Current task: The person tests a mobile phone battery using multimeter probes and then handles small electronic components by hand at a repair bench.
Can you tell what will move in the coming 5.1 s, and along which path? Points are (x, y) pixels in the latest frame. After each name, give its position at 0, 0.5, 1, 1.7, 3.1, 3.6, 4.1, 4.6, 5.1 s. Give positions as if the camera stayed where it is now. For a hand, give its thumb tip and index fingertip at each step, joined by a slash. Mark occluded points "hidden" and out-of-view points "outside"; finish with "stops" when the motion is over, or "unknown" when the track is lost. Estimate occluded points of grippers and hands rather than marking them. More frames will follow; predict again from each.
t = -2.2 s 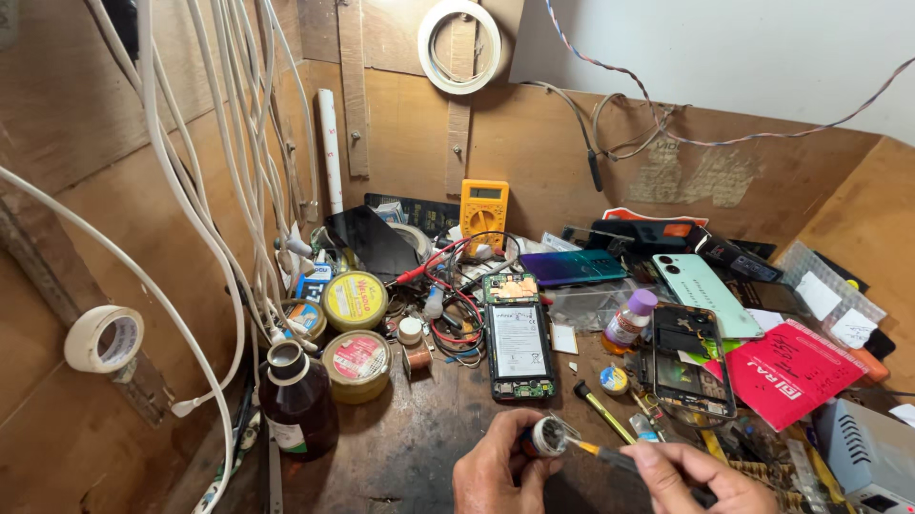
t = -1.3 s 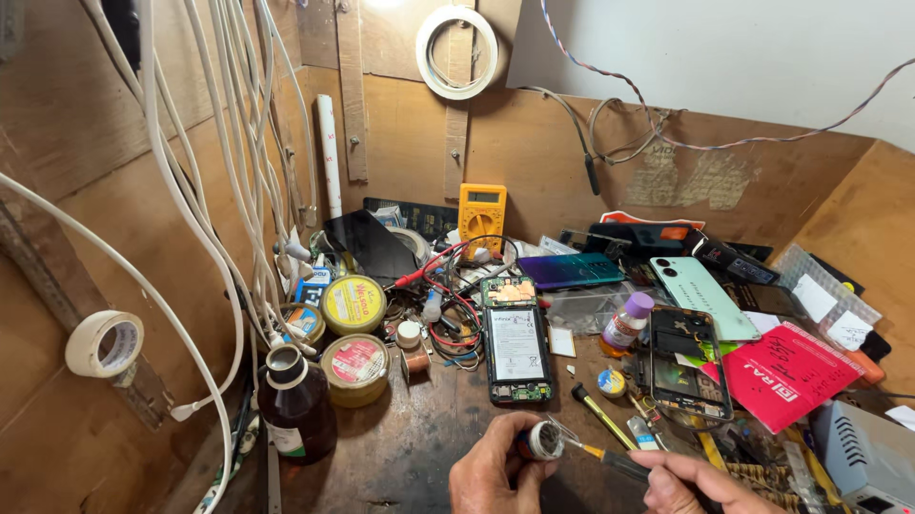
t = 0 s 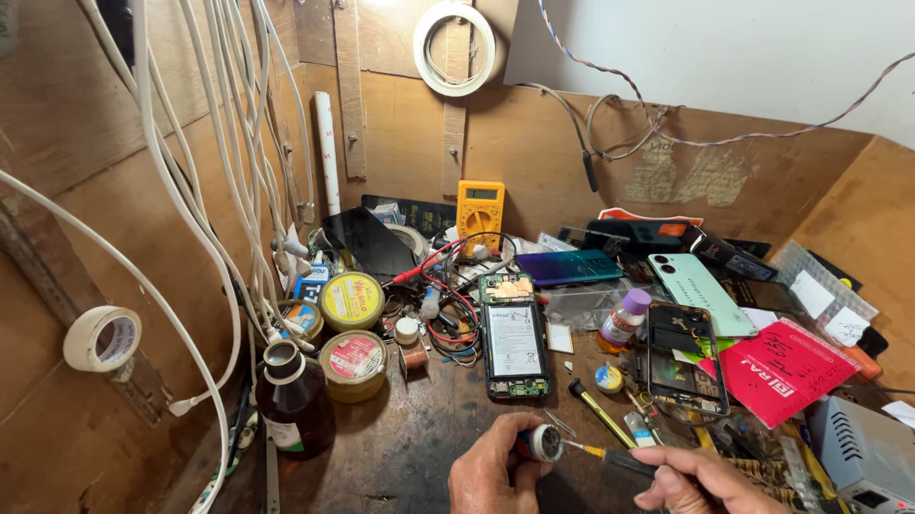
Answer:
small open flux jar: (542, 444) (545, 419) (564, 393) (588, 358) stops
black and yellow pointed repair tool: (626, 463) (650, 463) (674, 483) (597, 471) (579, 463) (579, 462) (583, 465) (562, 471) (575, 460)
left hand: (534, 468)/(537, 422) (550, 439)/(534, 377) (595, 353)/(586, 341) (463, 462)/(465, 421) (514, 500)/(500, 461) (529, 500)/(512, 465) (534, 489)/(515, 472) (531, 479)/(514, 471) (526, 484)/(512, 473)
right hand: (661, 468)/(649, 454) (681, 467)/(664, 459) (711, 485)/(693, 482) (619, 486)/(616, 474) (593, 473)/(597, 459) (589, 468)/(595, 450) (593, 476)/(595, 454) (577, 491)/(578, 464) (591, 490)/(593, 466)

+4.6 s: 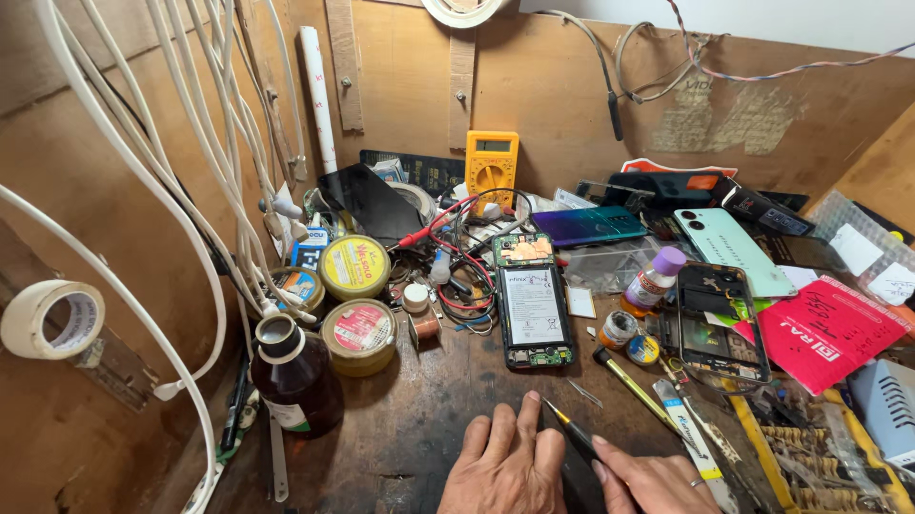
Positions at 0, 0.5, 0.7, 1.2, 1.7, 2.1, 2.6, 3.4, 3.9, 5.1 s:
black and yellow pointed repair tool: (586, 448) (600, 436) (596, 433) (590, 435) (633, 406) (637, 408) (631, 396) stops
left hand: (553, 458)/(535, 450) (548, 462)/(533, 451) (547, 464)/(534, 450) (544, 467)/(531, 450) (537, 446)/(530, 448) (528, 463)/(526, 450) (535, 477)/(521, 452) (547, 479)/(530, 430) (552, 463)/(526, 406) (534, 458)/(527, 385)
right hand: (599, 466)/(601, 439) (616, 465)/(618, 440) (614, 458)/(615, 432) (608, 459)/(608, 431) (640, 434)/(651, 414) (648, 428)/(664, 406) (665, 458)/(678, 438) (620, 462)/(634, 448) (577, 442)/(612, 397) (589, 431)/(613, 392)

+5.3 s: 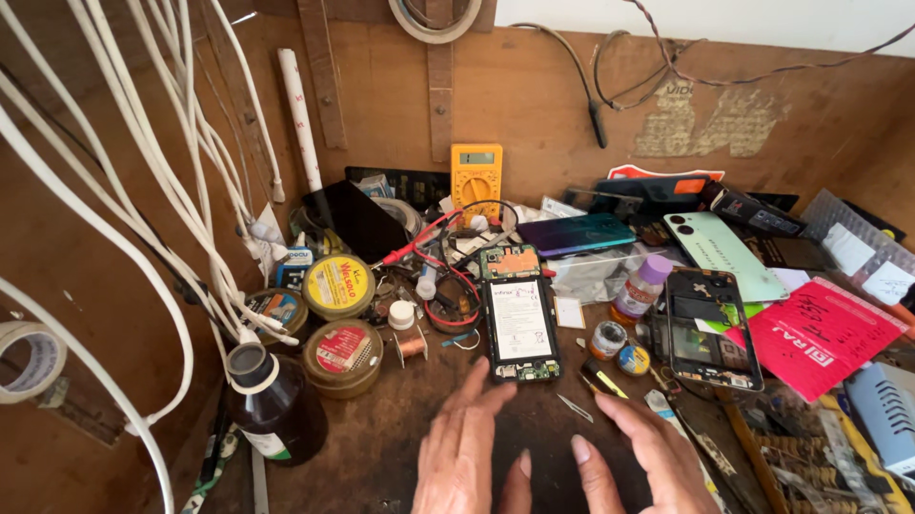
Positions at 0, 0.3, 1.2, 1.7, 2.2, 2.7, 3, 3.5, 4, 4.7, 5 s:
red multimeter probe: (403, 251) (403, 251) (403, 251) (403, 251) (403, 251) (442, 221) (465, 227) (450, 222) (446, 230) (447, 228) (435, 241)
left hand: (516, 464)/(504, 390) (505, 412)/(489, 343) (473, 446)/(470, 379) (473, 390)/(467, 344) (443, 287)/(442, 269) (422, 223)/(413, 207) (440, 239)/(439, 241) (450, 270)/(429, 227) (439, 271)/(427, 246) (466, 264)/(429, 230) (506, 274)/(473, 226)
right hand: (582, 445)/(607, 399) (583, 410)/(605, 362) (572, 440)/(583, 406) (547, 449)/(566, 414) (537, 457)/(565, 423) (537, 455)/(562, 429) (544, 457)/(566, 433) (529, 453)/(551, 432) (530, 450)/(548, 436) (532, 455)/(548, 441) (538, 456)/(553, 442)

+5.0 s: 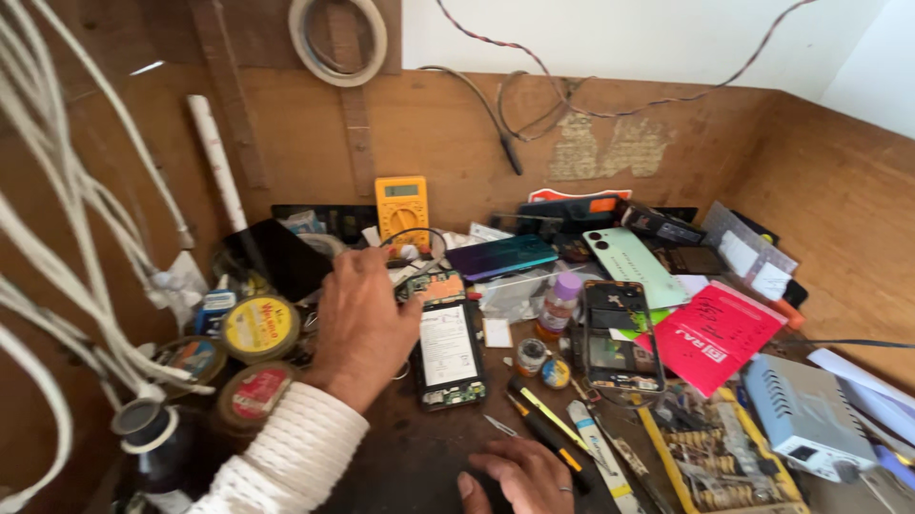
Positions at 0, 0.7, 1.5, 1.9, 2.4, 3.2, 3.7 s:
red multimeter probe: (354, 271) (329, 303) stops
left hand: (416, 299)/(380, 255) (428, 347)/(405, 311) (437, 439)/(424, 392) (427, 472)/(423, 428) (440, 491)/(423, 445) outside/(436, 496) (444, 497)/(444, 491)

